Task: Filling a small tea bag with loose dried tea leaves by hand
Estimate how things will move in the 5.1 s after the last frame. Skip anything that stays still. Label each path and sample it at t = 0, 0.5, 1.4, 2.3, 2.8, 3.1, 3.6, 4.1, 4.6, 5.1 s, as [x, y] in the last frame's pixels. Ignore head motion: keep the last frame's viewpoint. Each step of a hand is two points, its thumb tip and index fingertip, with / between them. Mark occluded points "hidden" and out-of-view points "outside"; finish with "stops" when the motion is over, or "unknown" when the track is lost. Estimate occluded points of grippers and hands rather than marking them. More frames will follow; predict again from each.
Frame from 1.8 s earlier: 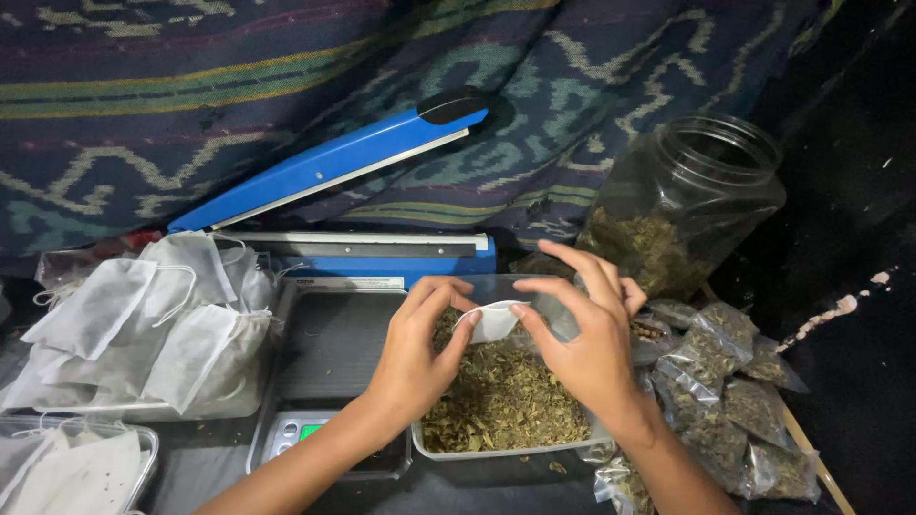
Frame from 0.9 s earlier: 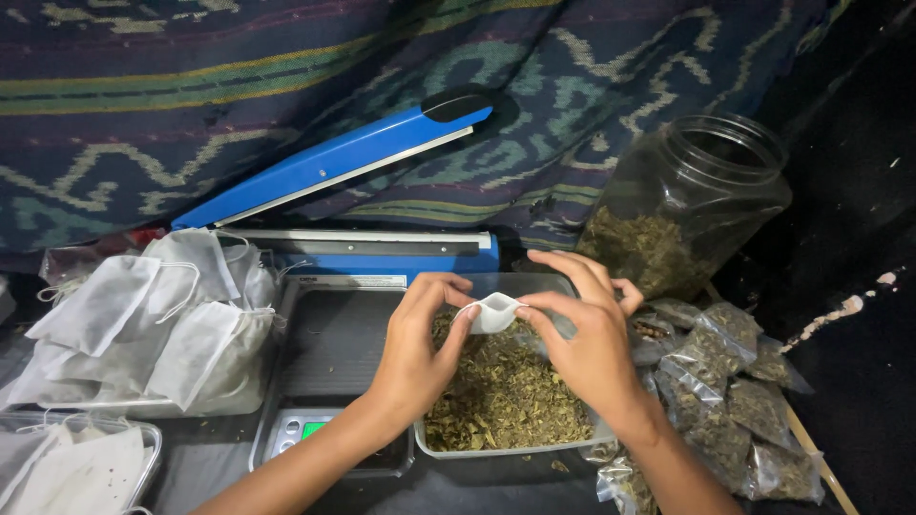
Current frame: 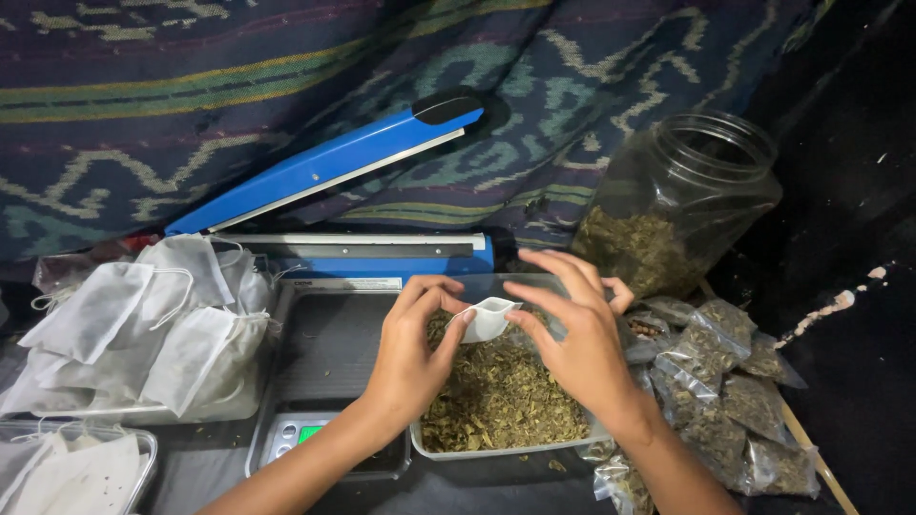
right hand: [506, 311]/[504, 289] [488, 417]/[484, 360] [510, 416]/[518, 404] [508, 310]/[514, 302] [510, 309]/[513, 304] [509, 306]/[510, 304] [510, 311]/[498, 298] [507, 315]/[505, 305] [505, 306]/[505, 293] [521, 296]/[527, 281]

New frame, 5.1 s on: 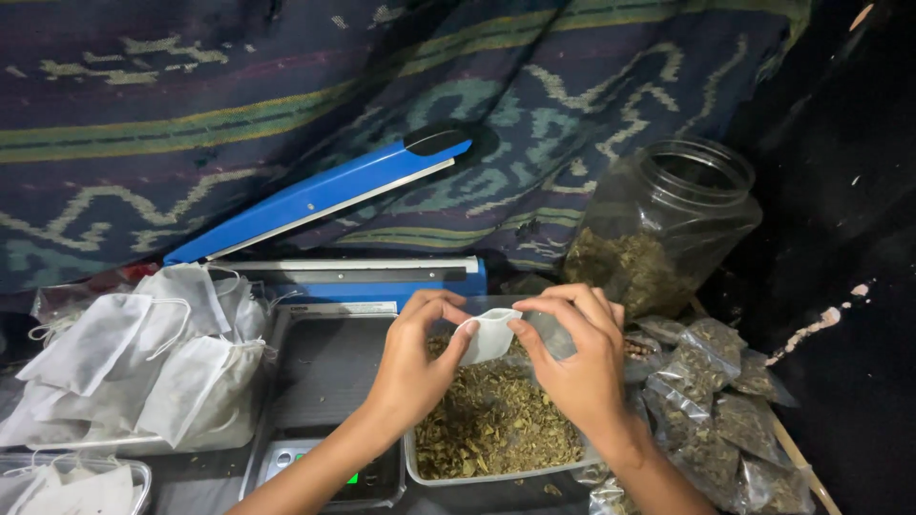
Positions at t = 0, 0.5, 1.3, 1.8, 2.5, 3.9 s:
right hand: [510, 322]/[516, 306] [469, 400]/[471, 381] [482, 468]/[460, 422] [484, 451]/[463, 440] [478, 436]/[479, 428] [499, 336]/[506, 317]

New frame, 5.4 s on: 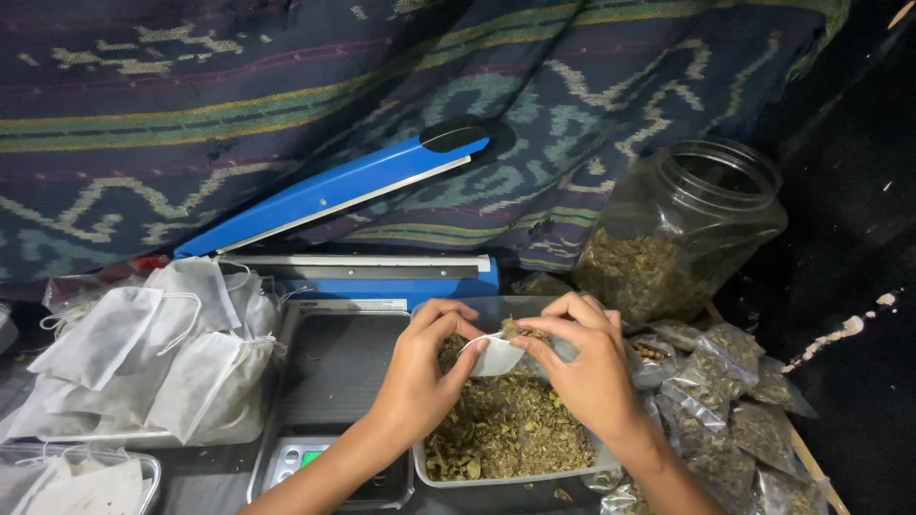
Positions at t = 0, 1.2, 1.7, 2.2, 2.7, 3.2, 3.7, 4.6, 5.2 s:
right hand: [512, 346]/[516, 324] [520, 334]/[517, 317] [516, 338]/[518, 325] [512, 341]/[508, 332] [520, 335]/[518, 323] [520, 333]/[514, 323] [506, 349]/[506, 338] [508, 353]/[507, 353] [502, 359]/[501, 349]

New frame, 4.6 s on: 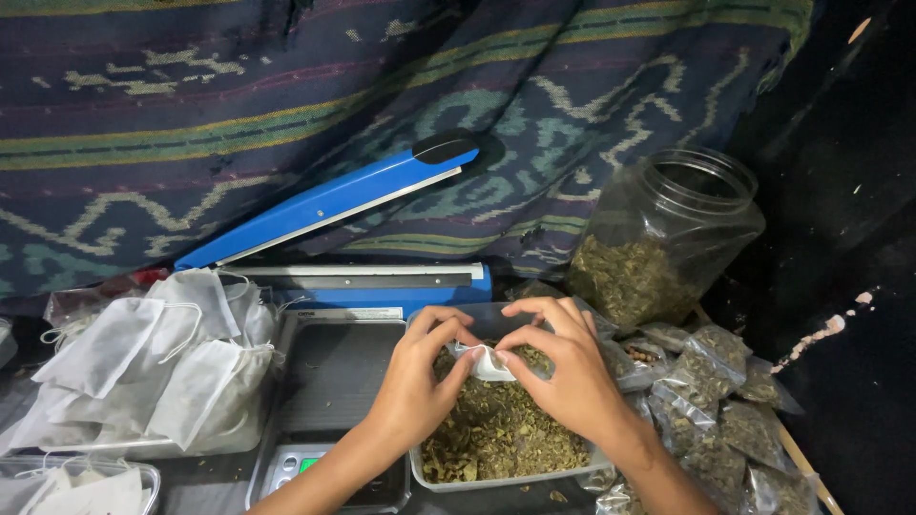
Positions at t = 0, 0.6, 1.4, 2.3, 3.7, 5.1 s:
small white drawstring tea bag: [490, 363] [484, 372] [486, 345] [486, 347] [486, 348] [490, 360]
right hand: [500, 357]/[499, 356] [494, 362]/[494, 352] [491, 437]/[496, 389] [521, 468]/[530, 426] [511, 459]/[525, 443] [505, 345]/[507, 328]

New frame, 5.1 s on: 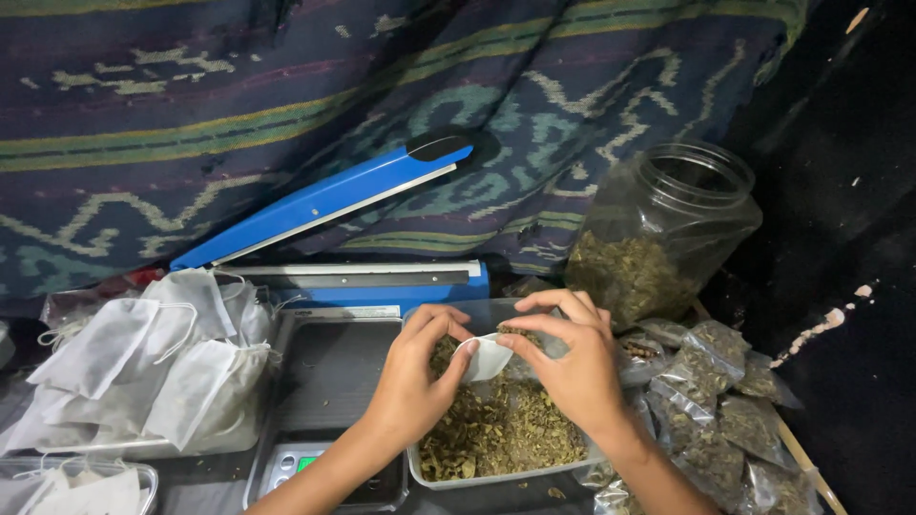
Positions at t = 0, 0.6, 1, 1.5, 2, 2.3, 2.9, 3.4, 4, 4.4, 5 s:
right hand: [501, 341]/[503, 325] [497, 343]/[502, 331] [500, 339]/[500, 327] [492, 353]/[488, 329] [497, 340]/[497, 333] [497, 343]/[489, 331] [496, 345]/[500, 347] [492, 351]/[486, 339] [502, 342]/[503, 332] [505, 336]/[496, 327] [502, 346]/[503, 331]

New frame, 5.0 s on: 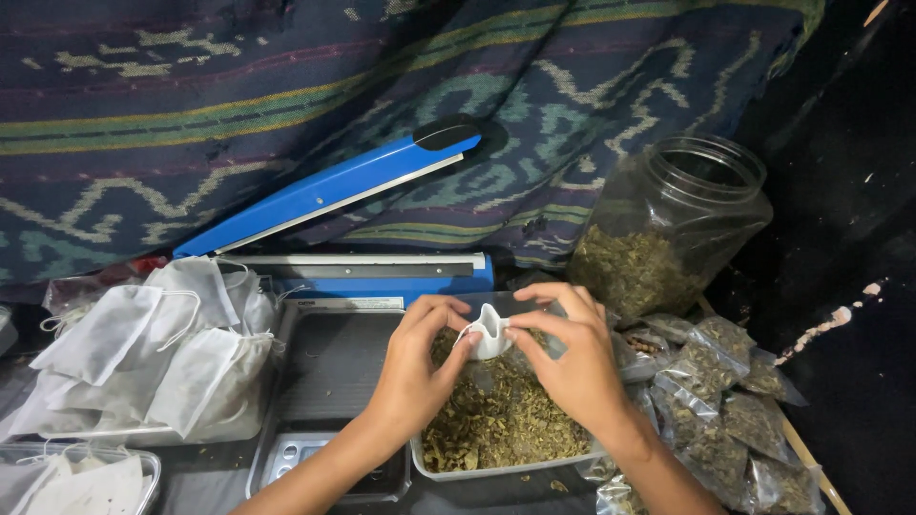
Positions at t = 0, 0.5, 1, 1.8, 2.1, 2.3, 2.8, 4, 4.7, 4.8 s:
small white drawstring tea bag: [488, 333] [489, 334] [487, 331] [487, 330] [487, 329] [489, 330] [489, 332] [495, 353] stops
right hand: [507, 338]/[508, 323] [509, 328]/[508, 323] [514, 323]/[515, 308] [485, 450]/[485, 427] [501, 470]/[490, 403] [497, 455]/[497, 426] [481, 421]/[482, 402] [508, 334]/[507, 322] stops

